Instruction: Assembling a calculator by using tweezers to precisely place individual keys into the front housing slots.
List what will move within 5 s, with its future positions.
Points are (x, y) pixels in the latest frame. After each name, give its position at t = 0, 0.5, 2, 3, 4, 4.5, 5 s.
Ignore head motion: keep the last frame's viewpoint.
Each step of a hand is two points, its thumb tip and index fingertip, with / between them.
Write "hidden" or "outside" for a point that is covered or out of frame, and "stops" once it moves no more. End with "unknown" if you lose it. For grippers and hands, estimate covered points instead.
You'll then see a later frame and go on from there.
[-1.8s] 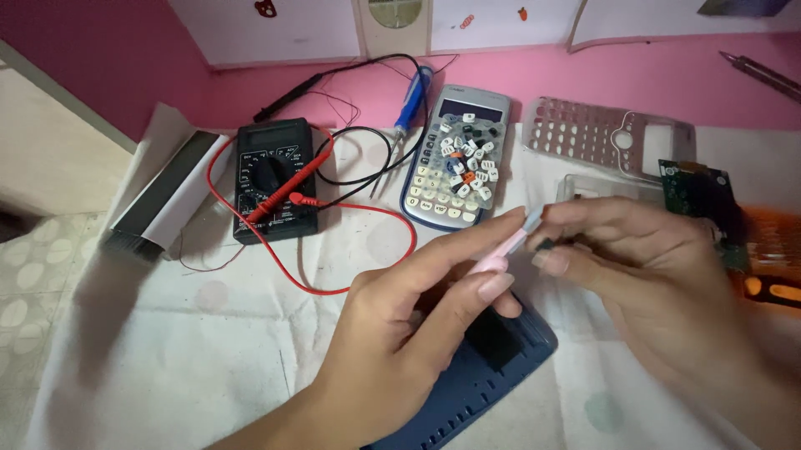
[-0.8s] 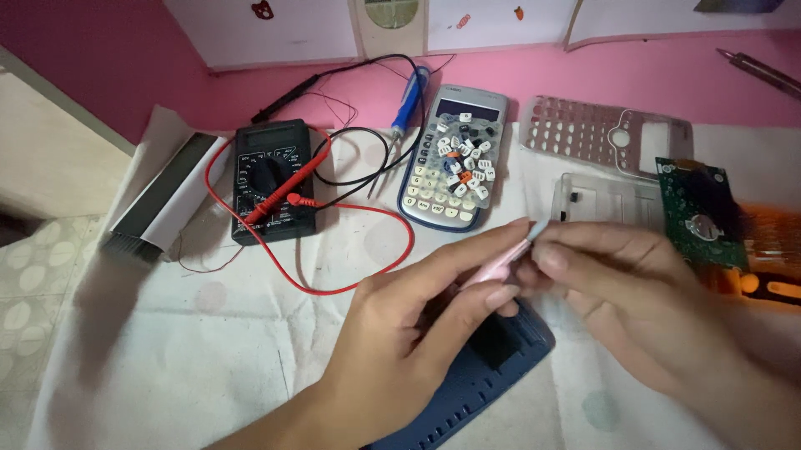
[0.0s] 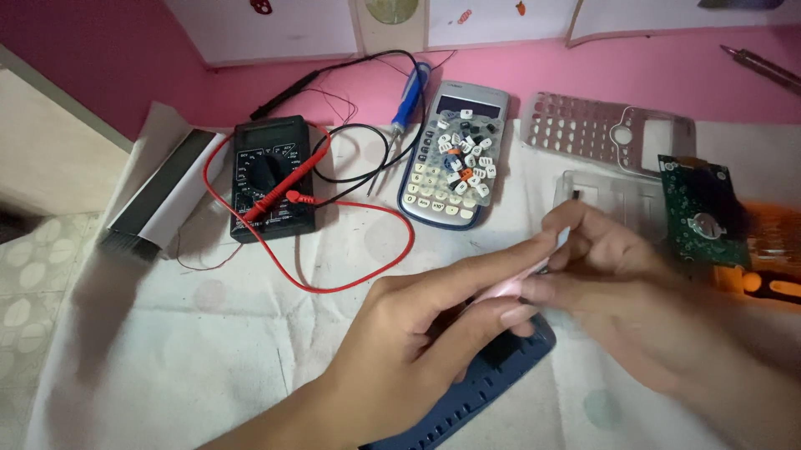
pink tweezers with grey tips: (513, 284) (512, 287) (506, 272) (508, 280) (494, 256) (504, 275) (506, 278)
left hand: (515, 308)/(542, 237) (515, 315)/(544, 249) (509, 300)/(532, 222) (505, 311)/(532, 230) (497, 293)/(516, 214) (507, 297)/(530, 232) (509, 304)/(534, 235)
right hand: (525, 287)/(542, 246) (523, 294)/(540, 256) (533, 273)/(531, 225) (525, 268)/(524, 217) (534, 266)/(540, 210) (533, 267)/(541, 205) (526, 276)/(529, 235)

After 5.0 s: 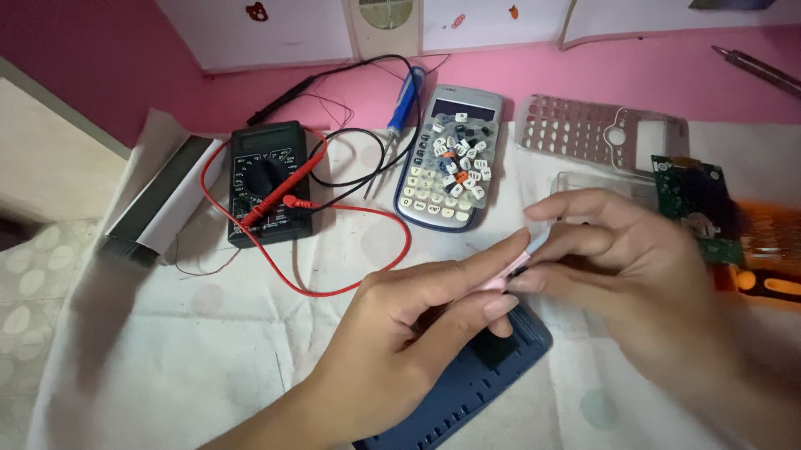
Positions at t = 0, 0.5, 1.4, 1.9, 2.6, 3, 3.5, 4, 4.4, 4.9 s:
pink tweezers with grey tips: (498, 279) (497, 280) (478, 259) (485, 265) (494, 274) (493, 271) (496, 271) (496, 275) (488, 267) (499, 288)
small black calculator key: (519, 271) (521, 267) (520, 256) (520, 250) hidden hidden hidden hidden (522, 248) hidden
left hand: (501, 304)/(525, 236) (502, 305)/(522, 238) (476, 285)/(496, 215) (487, 293)/(508, 222) (496, 298)/(521, 225) (499, 298)/(521, 222) (501, 300)/(521, 227) (499, 302)/(523, 225) (494, 296)/(511, 222) (507, 310)/(533, 240)
right hand: (520, 276)/(523, 236) (527, 271)/(531, 217) (534, 240)/(518, 235) (533, 261)/(527, 242) (535, 251)/(531, 218) (516, 274)/(503, 242) (524, 267)/(509, 218) (517, 272)/(498, 238) (521, 267)/(514, 246) (519, 278)/(528, 249)

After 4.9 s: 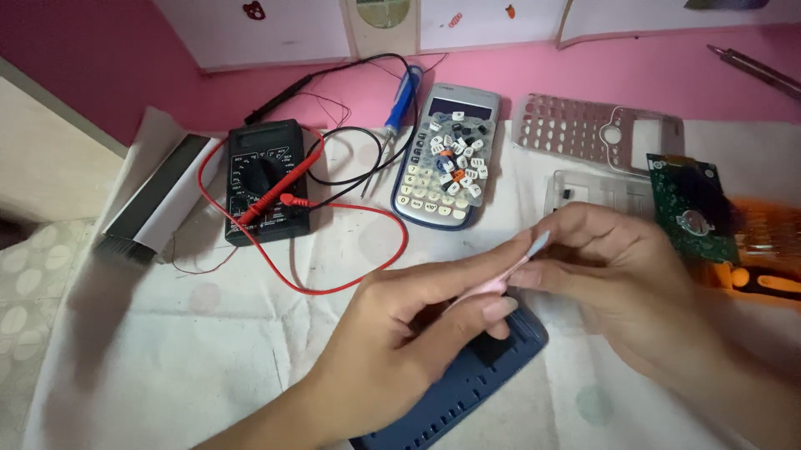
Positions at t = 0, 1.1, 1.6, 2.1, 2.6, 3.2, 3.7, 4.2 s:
pink tweezers with grey tips: (496, 284) (494, 278) (496, 280) (503, 285) (500, 282) (498, 281) (485, 264) (492, 265)
left hand: (504, 305)/(529, 237) (501, 303)/(528, 229) (508, 312)/(535, 225) (520, 319)/(540, 230) (521, 318)/(538, 232) (508, 308)/(532, 228) (494, 293)/(507, 216) (483, 275)/(526, 232)
right hand: (517, 275)/(526, 246) (537, 258)/(528, 257) (543, 254)/(537, 249) (529, 272)/(525, 254) (534, 266)/(531, 250) (522, 275)/(514, 258) (520, 266)/(500, 255) (512, 277)/(498, 220)

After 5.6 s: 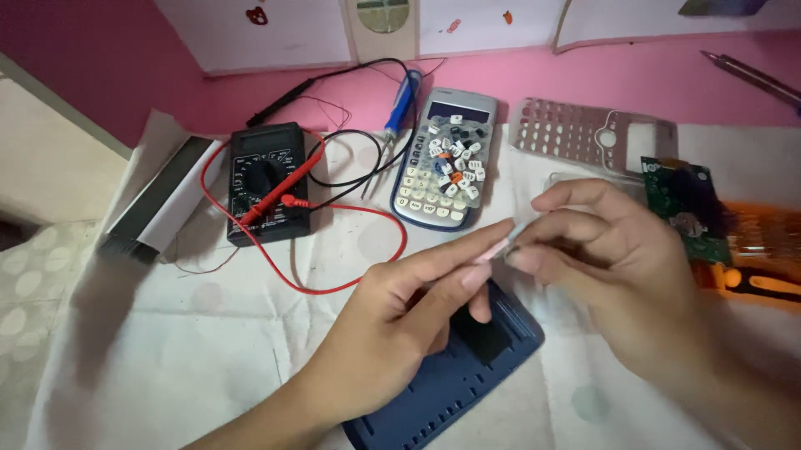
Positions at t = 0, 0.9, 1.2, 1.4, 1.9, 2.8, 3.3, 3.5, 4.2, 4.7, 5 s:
pink tweezers with grey tips: (483, 257) (488, 258) (494, 263) (495, 263) (489, 259) (491, 259) (420, 204) (463, 232) (412, 147) (407, 159) (406, 154)
small black calculator key: (512, 250) (510, 251) hidden hidden hidden (510, 261) (525, 237) (519, 239) hidden hidden hidden
left hand: (476, 274)/(509, 221) (484, 275)/(514, 219) (487, 277)/(522, 222) (488, 279)/(522, 221) (486, 275)/(518, 224) (486, 280)/(519, 228) (428, 219)/(451, 212) (529, 256)/(499, 229) (442, 166)/(428, 138) (425, 181)/(414, 154) (425, 173)/(416, 144)
right hand: (519, 258)/(536, 209) (522, 258)/(535, 207) (522, 255)/(540, 206) (524, 257)/(546, 204) (520, 258)/(544, 209) (524, 262)/(539, 210) (533, 253)/(565, 194) (536, 247)/(565, 204) (584, 177)/(605, 144) (578, 191)/(579, 176) (587, 192)/(589, 173)

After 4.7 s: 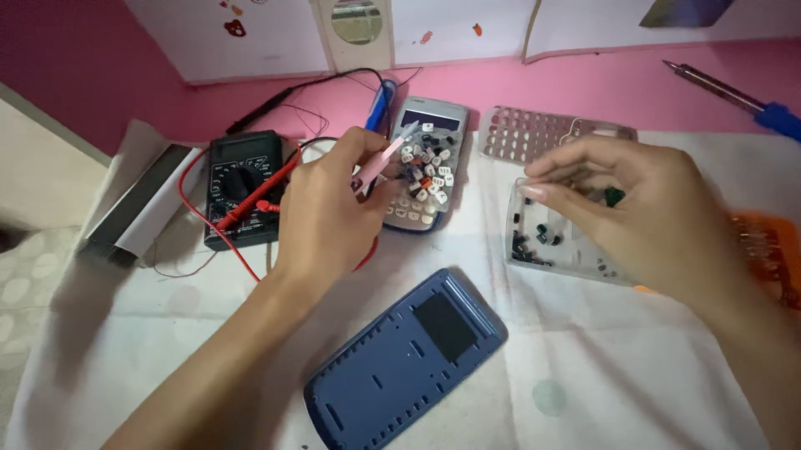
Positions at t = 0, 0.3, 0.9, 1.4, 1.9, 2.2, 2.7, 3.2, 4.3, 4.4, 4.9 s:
pink tweezers with grey tips: (376, 165) (372, 161) (373, 215) (378, 220) (378, 220) (398, 220) (424, 240) (431, 254) (436, 258) (426, 255) (436, 264)
small black calculator key: hidden hidden hidden hidden hidden hidden (492, 226) (481, 238) (481, 247) (482, 247) (481, 257)
left hand: (394, 186)/(382, 160) (390, 178)/(381, 151) (402, 219)/(397, 223) (405, 224)/(401, 225) (407, 223)/(402, 224) (419, 237)/(424, 195) (434, 249)/(461, 189) (444, 264)/(470, 201) (455, 277)/(465, 229) (450, 270)/(453, 226) (457, 281)/(465, 256)
right hand: (533, 195)/(534, 181) (541, 195)/(542, 177) (543, 210)/(539, 210) (525, 250)/(519, 252) (539, 213)/(531, 210) (502, 232)/(490, 224) (501, 233)/(495, 217) (487, 246)/(485, 229) (482, 262)/(499, 238) (484, 258)/(503, 226) (487, 259)/(501, 219)

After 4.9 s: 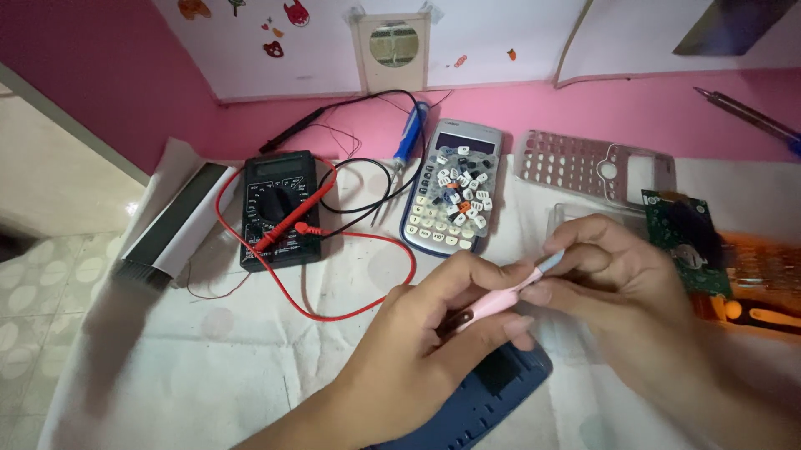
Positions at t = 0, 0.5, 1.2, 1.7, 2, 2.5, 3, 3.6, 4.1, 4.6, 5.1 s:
pink tweezers with grey tips: (496, 302) (491, 302) (497, 296) (499, 305) (499, 303) (493, 300) (503, 307) (443, 256) (452, 260) (489, 293) (511, 314)
small black calculator key: (526, 289) (526, 287) (526, 284) hidden hidden hidden hidden (601, 302) (584, 302) (550, 275) (543, 304)
left hand: (521, 323)/(526, 295) (519, 317)/(519, 301) (509, 310)/(519, 290) (522, 321)/(524, 299) (527, 321)/(524, 307) (519, 315)/(526, 286) (530, 327)/(540, 287) (471, 268)/(468, 228) (477, 274)/(475, 234) (517, 310)/(523, 259) (542, 342)/(551, 273)
right hand: (532, 292)/(547, 250) (536, 291)/(547, 250) (534, 286)/(543, 246) (533, 289)/(547, 241) (533, 289)/(547, 239) (537, 288)/(548, 241) (544, 289)/(559, 238) (596, 306)/(616, 274) (571, 314)/(586, 265) (551, 286)/(552, 268) (538, 313)/(552, 272)

